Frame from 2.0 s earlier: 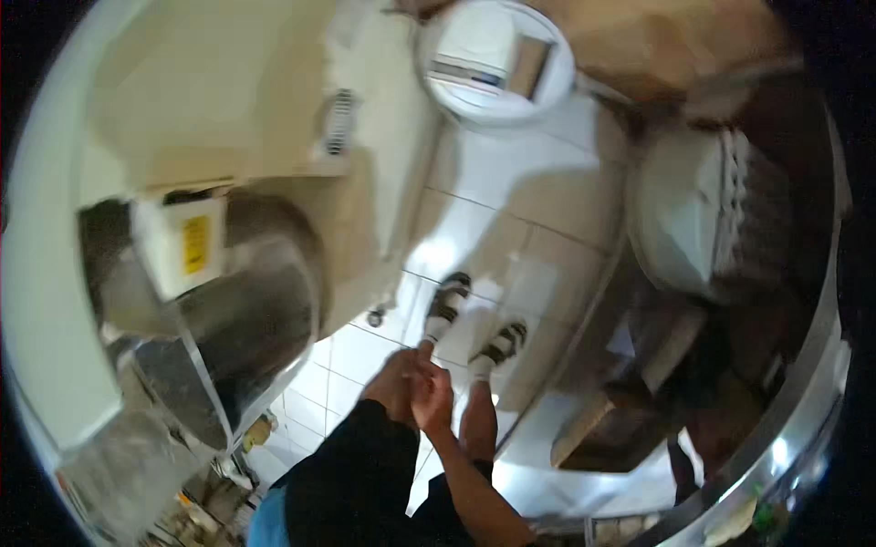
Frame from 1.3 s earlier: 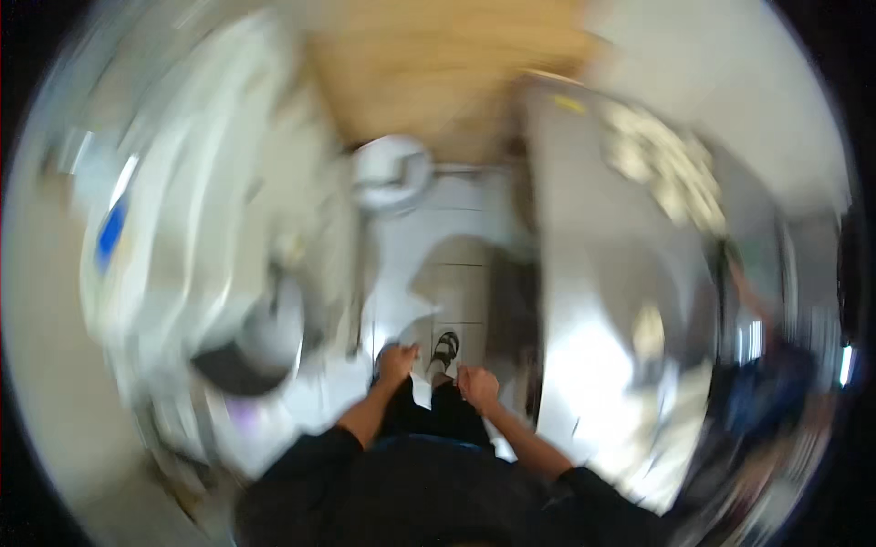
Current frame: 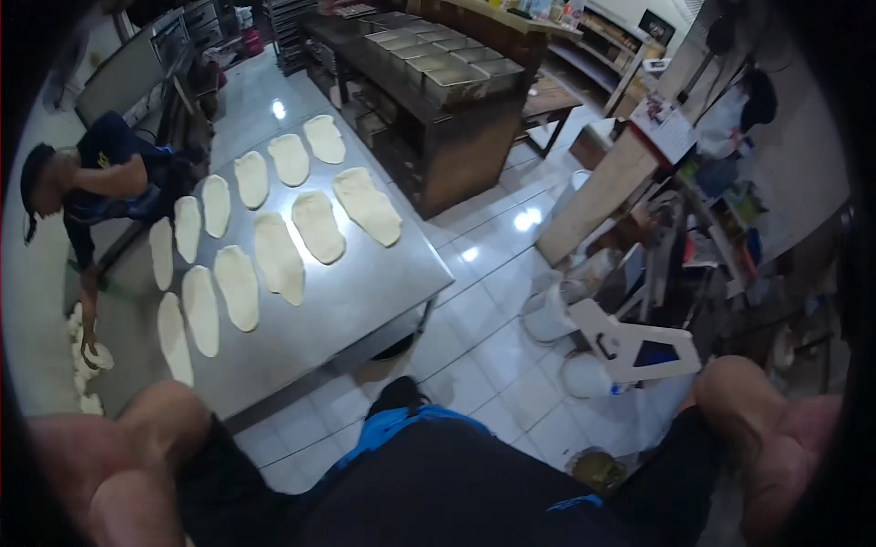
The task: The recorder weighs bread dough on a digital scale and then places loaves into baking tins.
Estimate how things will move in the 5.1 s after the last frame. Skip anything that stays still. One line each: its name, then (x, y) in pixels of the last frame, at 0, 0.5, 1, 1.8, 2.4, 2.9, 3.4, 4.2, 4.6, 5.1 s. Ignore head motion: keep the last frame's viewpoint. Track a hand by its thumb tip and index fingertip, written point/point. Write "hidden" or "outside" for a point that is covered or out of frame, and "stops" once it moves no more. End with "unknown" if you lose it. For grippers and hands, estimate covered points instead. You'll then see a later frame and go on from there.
metal loaf tin with four dough rolls: (456, 82) (456, 82) (456, 82) (456, 82) (456, 82) (456, 82) (456, 82) (452, 85) (453, 103) (453, 113)

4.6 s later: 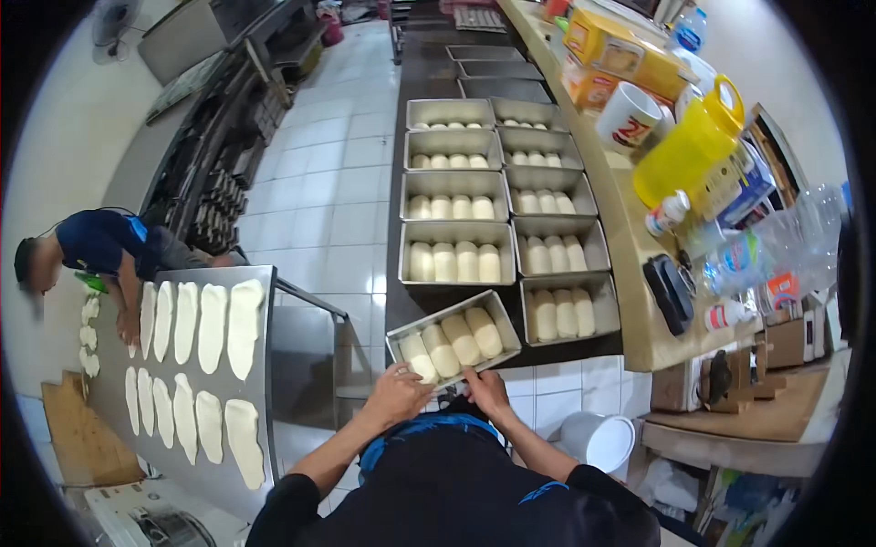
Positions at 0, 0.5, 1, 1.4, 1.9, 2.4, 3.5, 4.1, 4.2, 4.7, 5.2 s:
metal loaf tin with four dough rolls: (452, 342) (443, 357) (449, 334) (449, 303) (441, 307) (449, 327) (444, 329) (446, 327) (449, 329) (449, 328) (432, 329)
metal loaf tin with four dough rolls: (456, 256) (456, 256) (456, 256) (454, 221) (443, 223) stops
metal loaf tin with four dough rolls: (453, 198) (453, 198) (453, 198) (451, 173) (437, 181) stops
metal loaf tin with four dough rolls: (452, 152) (452, 152) (452, 152) (446, 133) hidden hidden hidden hidden hidden hidden hidden
left hand: (422, 388)/(423, 383) (410, 371)/(400, 376) (420, 347)/(409, 360) (416, 313)/(404, 325) (406, 315)/(391, 326) (411, 262)/(417, 281) (402, 253)/(416, 268) (407, 258)/(419, 272) (407, 255)/(419, 272) (409, 254)/(414, 263) (393, 256)/(406, 269)
right hand: (464, 371)/(462, 389) (477, 359)/(487, 366) (480, 330)/(486, 333) (480, 295)/(482, 297) (472, 292)/(477, 296) (432, 308)/(436, 309) (423, 316)/(429, 314) (434, 313)/(438, 317) (433, 313)/(437, 317) (424, 318)/(428, 319) (407, 316)/(409, 318)

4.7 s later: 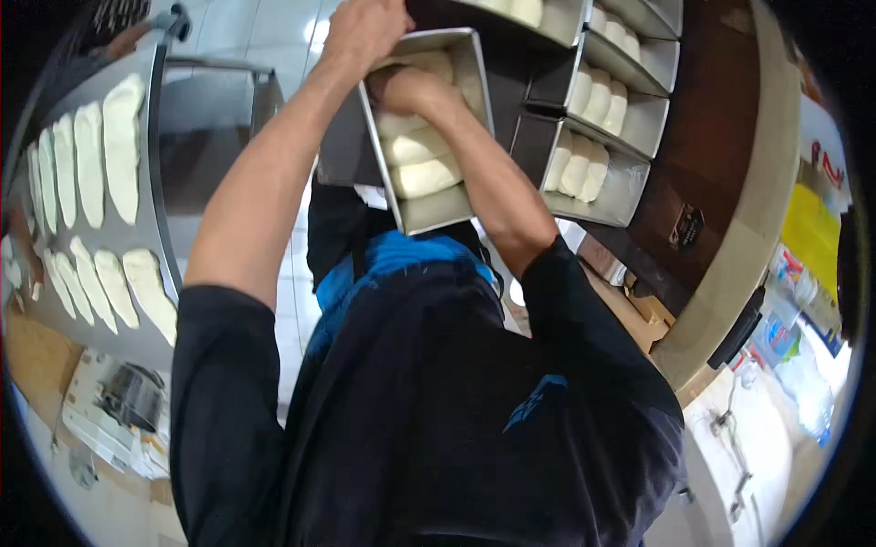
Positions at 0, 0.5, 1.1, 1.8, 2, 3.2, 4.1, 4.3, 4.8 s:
metal loaf tin with four dough rolls: (430, 133) (405, 127) (428, 130) (431, 135) (429, 126) (419, 125) (423, 128) (426, 133) (436, 121)
left hand: (401, 12)/(402, 26) (371, 10)/(385, 32) (393, 3)/(405, 30) (394, 27)/(397, 43) (388, 19)/(391, 30) (371, 13)/(385, 20) (364, 20)/(382, 24) (369, 12)/(388, 15) (379, 20)/(396, 25)
right hand: (395, 107)/(397, 107) (366, 97)/(369, 97) (416, 101)/(419, 102) (417, 133)/(421, 134) (414, 132)/(417, 135) (391, 114)/(392, 113) (399, 118)/(398, 124) (410, 117)/(410, 117) (414, 115)/(417, 113)

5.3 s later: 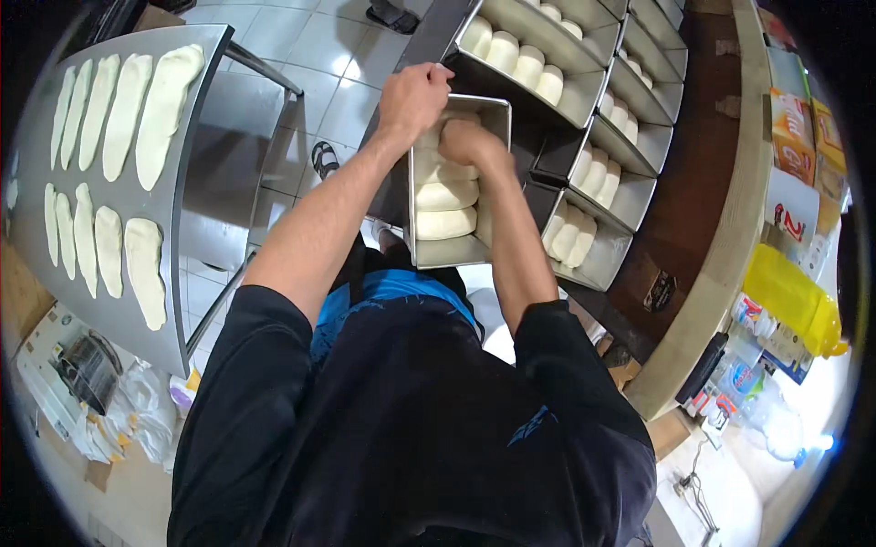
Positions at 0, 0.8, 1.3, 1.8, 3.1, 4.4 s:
left hand: (441, 70)/(449, 76) (433, 72)/(445, 79) (431, 69)/(442, 76) (457, 74)/(455, 80) (447, 71)/(444, 76) (513, 94)/(493, 85)
right hand: (451, 134)/(453, 135) (455, 167)/(454, 170) (419, 180)/(417, 181) (452, 208)/(452, 207) (441, 195)/(441, 192) (437, 192)/(439, 193)

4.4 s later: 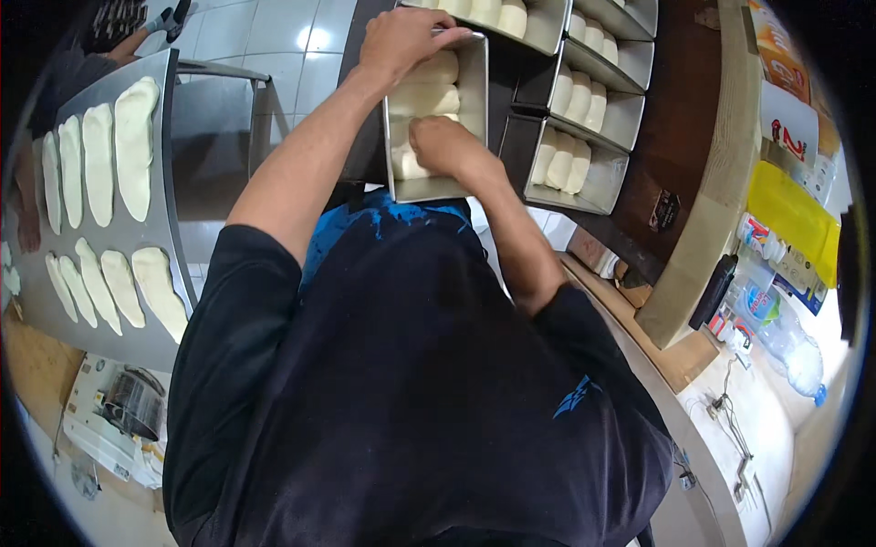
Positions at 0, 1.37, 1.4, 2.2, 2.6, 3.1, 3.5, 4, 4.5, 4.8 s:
metal loaf tin with four dough rolls: (435, 119) (435, 115) (434, 115) (425, 116) (418, 116) (448, 121) (436, 140) (455, 147) (437, 142) (422, 131)
left hand: (469, 35)/(449, 31) (460, 35)/(439, 29) (460, 37)/(439, 31) (455, 33)/(440, 28) (419, 39)/(411, 36) (413, 203)/(418, 198) (407, 26)/(417, 36) (404, 39)/(432, 62) (365, 27)/(403, 42) (349, 14)/(386, 28)
right hand: (418, 146)/(421, 147) (391, 131)/(394, 129) (390, 131)/(394, 129) (421, 116)/(420, 115) (414, 100)/(412, 104) (389, 185)/(404, 172) (443, 130)/(450, 129) (431, 106)/(432, 111) (399, 105)/(402, 109) (377, 100)/(380, 102)

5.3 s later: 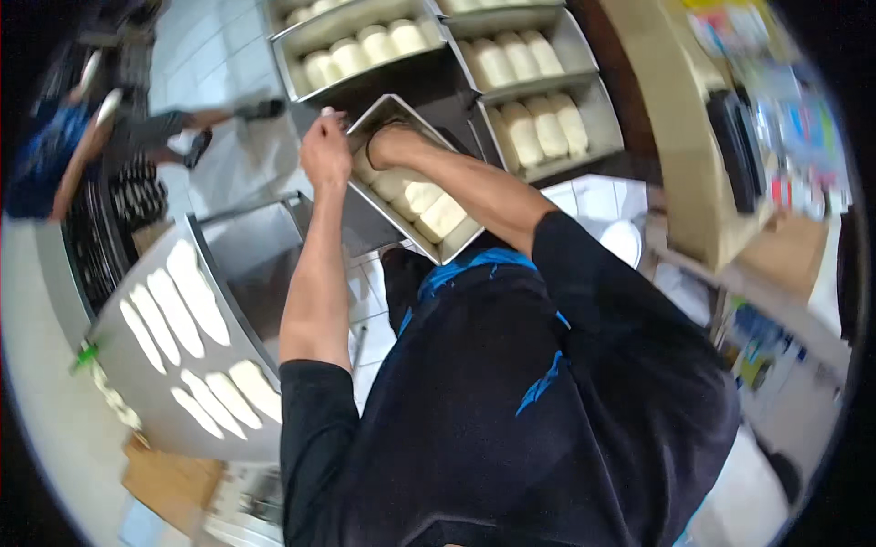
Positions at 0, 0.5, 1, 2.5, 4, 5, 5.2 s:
right hand: (383, 167)/(393, 160) (397, 144)/(405, 146) (387, 155)/(388, 157) (381, 169)/(388, 172) (411, 164)/(415, 167) (395, 144)/(403, 144) (395, 148)/(399, 150)

